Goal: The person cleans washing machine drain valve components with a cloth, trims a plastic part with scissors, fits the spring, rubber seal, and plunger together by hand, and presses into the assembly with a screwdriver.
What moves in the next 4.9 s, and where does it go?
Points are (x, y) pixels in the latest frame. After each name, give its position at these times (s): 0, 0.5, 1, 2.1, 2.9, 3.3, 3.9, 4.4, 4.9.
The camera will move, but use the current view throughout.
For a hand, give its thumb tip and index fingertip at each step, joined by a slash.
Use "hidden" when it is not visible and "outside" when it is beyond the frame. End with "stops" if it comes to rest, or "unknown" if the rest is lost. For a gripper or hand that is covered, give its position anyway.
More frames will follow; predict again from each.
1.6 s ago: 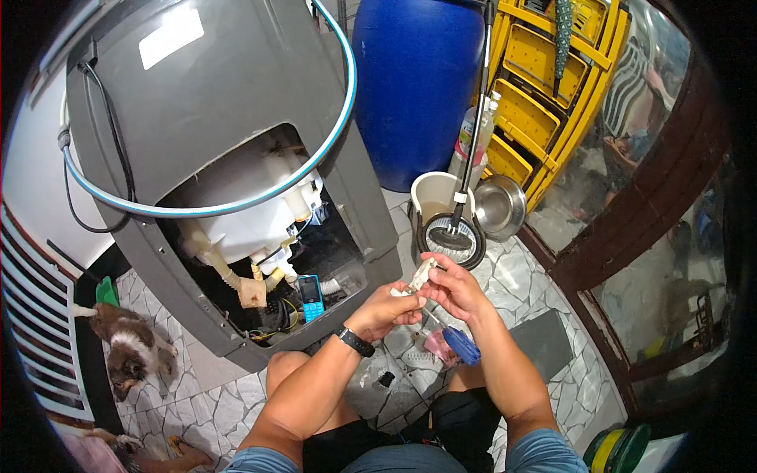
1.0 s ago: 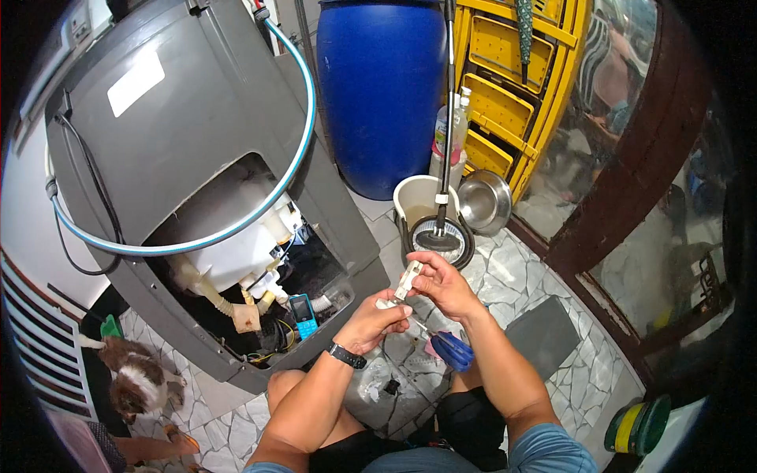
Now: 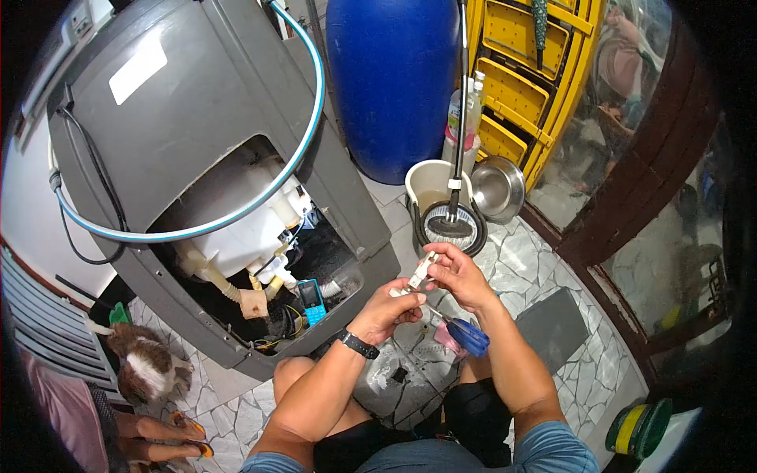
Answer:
white plastic valve plunger with spring: (419, 274) (419, 274) (422, 272) (411, 273) (389, 269) (398, 275) (411, 270) (419, 308) (437, 312)
blue-handled scissors: (459, 330) (460, 330) (463, 326) (448, 302) (516, 321) (513, 363) hidden hidden hidden
left hand: (425, 296)/(421, 290) (425, 295)/(421, 288) (426, 291)/(424, 286) (404, 268)/(417, 281) (381, 262)/(399, 273) (385, 274)/(407, 275) (393, 272)/(404, 271) (405, 273)/(424, 294) (409, 377)/(397, 360)
right hand: (430, 268)/(425, 250) (427, 283)/(426, 253) (428, 268)/(425, 249) (438, 313)/(426, 299) (503, 304)/(502, 296) (508, 353)/(514, 351) (507, 313)/(515, 302) (426, 327)/(423, 295) (434, 322)/(441, 311)

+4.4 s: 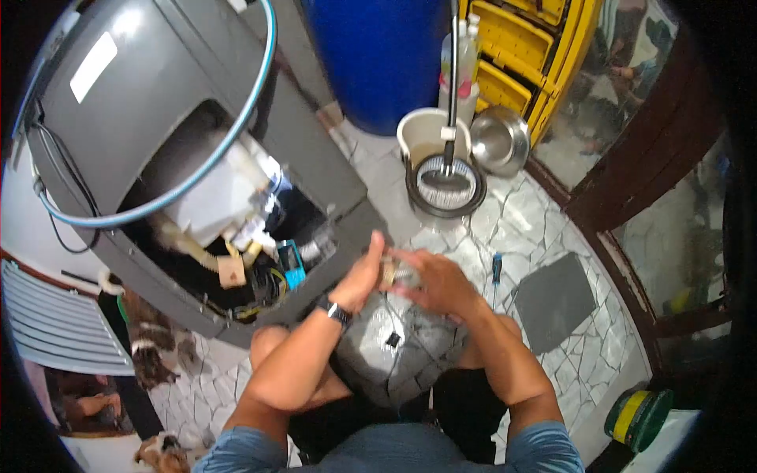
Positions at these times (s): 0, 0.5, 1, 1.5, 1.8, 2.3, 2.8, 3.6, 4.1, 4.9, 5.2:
white plastic valve plunger with spring: (396, 273) (425, 276) (434, 283) (393, 285) (378, 279) (371, 283) (372, 277) (387, 265) (473, 229) (453, 272) (456, 266)
black rubber bellows seal: (393, 339) (397, 335) (403, 279) (376, 285) (364, 280) (360, 290) (359, 288) (353, 273) (365, 274) (415, 300) (419, 300)
left hand: (378, 233)/(404, 257) (401, 344)/(389, 325) (390, 267)/(400, 273) (361, 263)/(373, 272) (359, 262)/(360, 274) (362, 269)/(366, 278) (357, 268)/(364, 281) (345, 255)/(358, 274) (371, 271)/(373, 263) (400, 299)/(414, 292) (406, 292)/(412, 291)
right hand: (404, 296)/(400, 258) (420, 288)/(430, 275) (436, 288)/(442, 278) (400, 287)/(404, 273) (387, 282)/(383, 268) (377, 292)/(373, 276) (374, 289)/(374, 276) (398, 275)/(391, 257) (473, 242)/(472, 229) (456, 280)/(455, 272) (458, 274)/(455, 265)

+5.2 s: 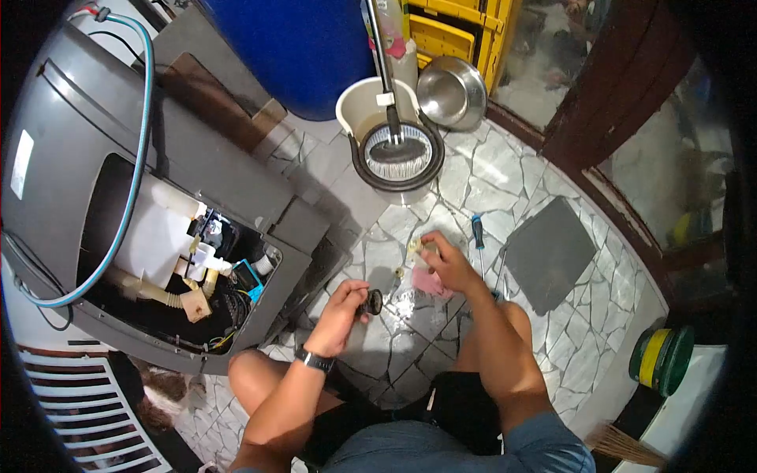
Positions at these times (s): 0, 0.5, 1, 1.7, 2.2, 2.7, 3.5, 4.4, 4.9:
white plastic valve plunger with spring: (419, 247) (419, 273) (410, 264) (400, 258) (390, 256) (398, 259) (384, 269) (315, 277) (307, 284)
black rubber bellows seal: (373, 302) (380, 289) (386, 280) (383, 274) (379, 270) (371, 276) (362, 283) (331, 285) (307, 285)
small yellowish plastic piece: (399, 273) (402, 271) (393, 262) (376, 255) hidden hidden hidden hidden hidden
left hand: (362, 292)/(369, 288) (401, 277)/(398, 265) (387, 255)/(391, 259) (388, 252)/(381, 257) (399, 261)/(379, 252) (399, 264)/(380, 243) (348, 265)/(361, 266) (297, 259)/(300, 265) (294, 267)/(308, 270)
right hand: (422, 256)/(419, 246) (422, 276)/(427, 265) (402, 274)/(408, 259) (390, 267)/(393, 251) (396, 266)/(390, 243) (397, 266)/(393, 246) (386, 274)/(389, 262) (319, 291)/(318, 270) (307, 301)/(300, 278)

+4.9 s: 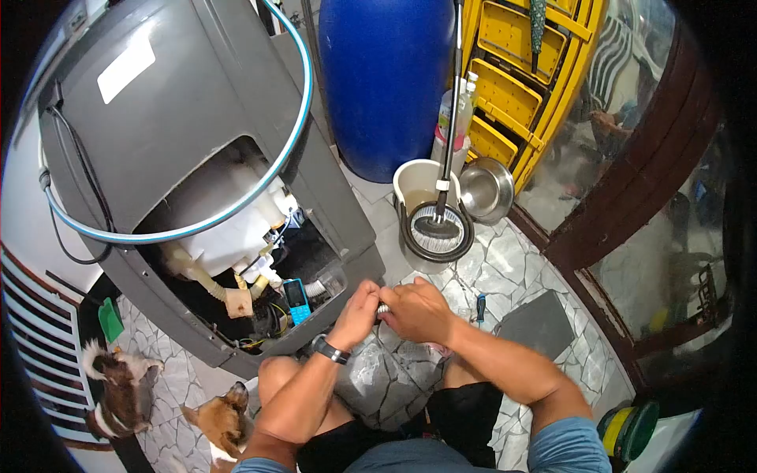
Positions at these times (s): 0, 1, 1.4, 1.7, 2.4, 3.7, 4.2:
white plastic valve plunger with spring: (384, 309) (380, 295) (389, 300) (399, 302) (371, 290) (385, 294) (386, 292)
black rubber bellows seal: (378, 311) (377, 296) (376, 289) (380, 300) (360, 294) hidden (373, 295)
left hand: (375, 294)/(381, 300) (365, 282)/(361, 289) (364, 281)/(365, 283) (371, 275)/(378, 294) (343, 275)/(357, 288) (372, 284)/(370, 288) (367, 280)/(370, 284)
right hand: (385, 321)/(387, 302) (380, 300)/(387, 286) (380, 301)/(390, 295) (389, 306)/(396, 303) (369, 301)/(376, 296) (381, 298)/(387, 284) (382, 301)/(386, 293)

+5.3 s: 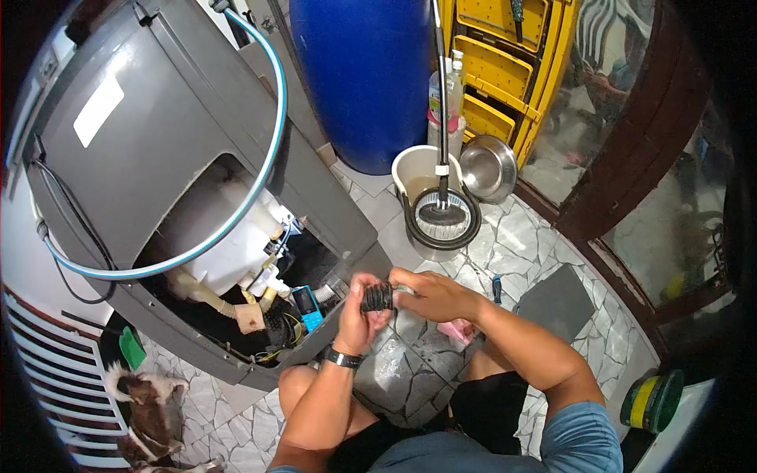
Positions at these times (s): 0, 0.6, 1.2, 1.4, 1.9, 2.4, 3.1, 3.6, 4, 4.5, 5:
white plastic valve plunger with spring: (401, 294) (381, 298) (377, 293) (375, 290) (358, 287) (346, 292) (373, 299) (318, 263) (103, 208) hidden hidden
black rubber bellows seal: (377, 297) (372, 285) (368, 274) (363, 271) (358, 265) (350, 269) (373, 276) (312, 215) (138, 90) hidden hidden
left hand: (355, 280)/(376, 287) (364, 283)/(363, 292) (360, 281)/(370, 271) (353, 277)/(369, 269) (363, 281)/(361, 271) (353, 280)/(350, 273) (376, 292)/(369, 286) (307, 234)/(320, 222) (123, 128)/(160, 127) unknown
right hand: (396, 299)/(397, 287) (377, 304)/(381, 290) (378, 295)/(370, 282) (369, 306)/(385, 272) (372, 280)/(371, 270) (362, 290)/(361, 283) (376, 274)/(369, 254) (327, 230)/(333, 198) (112, 90)/(144, 59) unknown

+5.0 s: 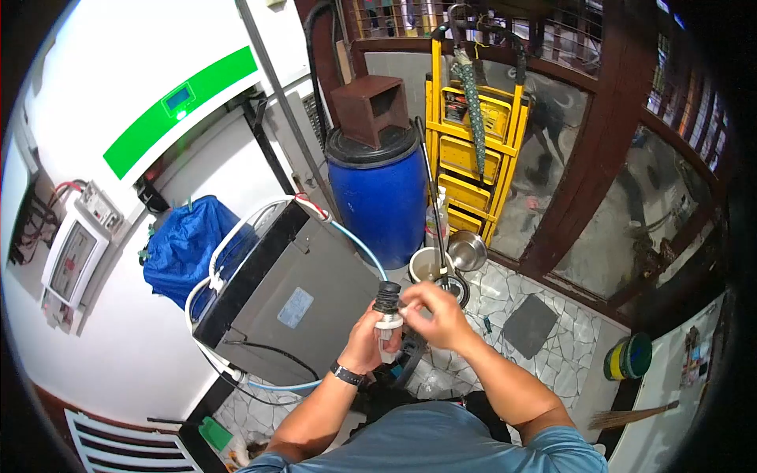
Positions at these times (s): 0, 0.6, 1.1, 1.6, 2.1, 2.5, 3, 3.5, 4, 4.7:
white plastic valve plunger with spring: (387, 335) (398, 343) (437, 330) (497, 315) (464, 323) (431, 321) (405, 340) (401, 341) (410, 324) (434, 369)
black rubber bellows seal: (388, 297) (401, 308) (436, 296) (496, 284) (468, 280) (424, 279) (408, 290) (413, 311) (427, 297) (434, 354)
left hand: (381, 307)/(392, 305) (389, 317)/(407, 322) (429, 308)/(445, 309) (492, 294)/(503, 297) (460, 297)/(462, 290) (424, 297)/(423, 290) (402, 306)/(403, 293) (402, 318)/(415, 313) (415, 304)/(417, 286) (430, 352)/(435, 359)
right hand: (402, 315)/(401, 304) (409, 309)/(407, 292) (471, 304)/(461, 285) (551, 293)/(548, 276) (484, 301)/(487, 281) (446, 301)/(445, 289) (413, 327)/(414, 313) (419, 320)/(403, 299) (426, 322)/(408, 286) (478, 379)/(480, 379)

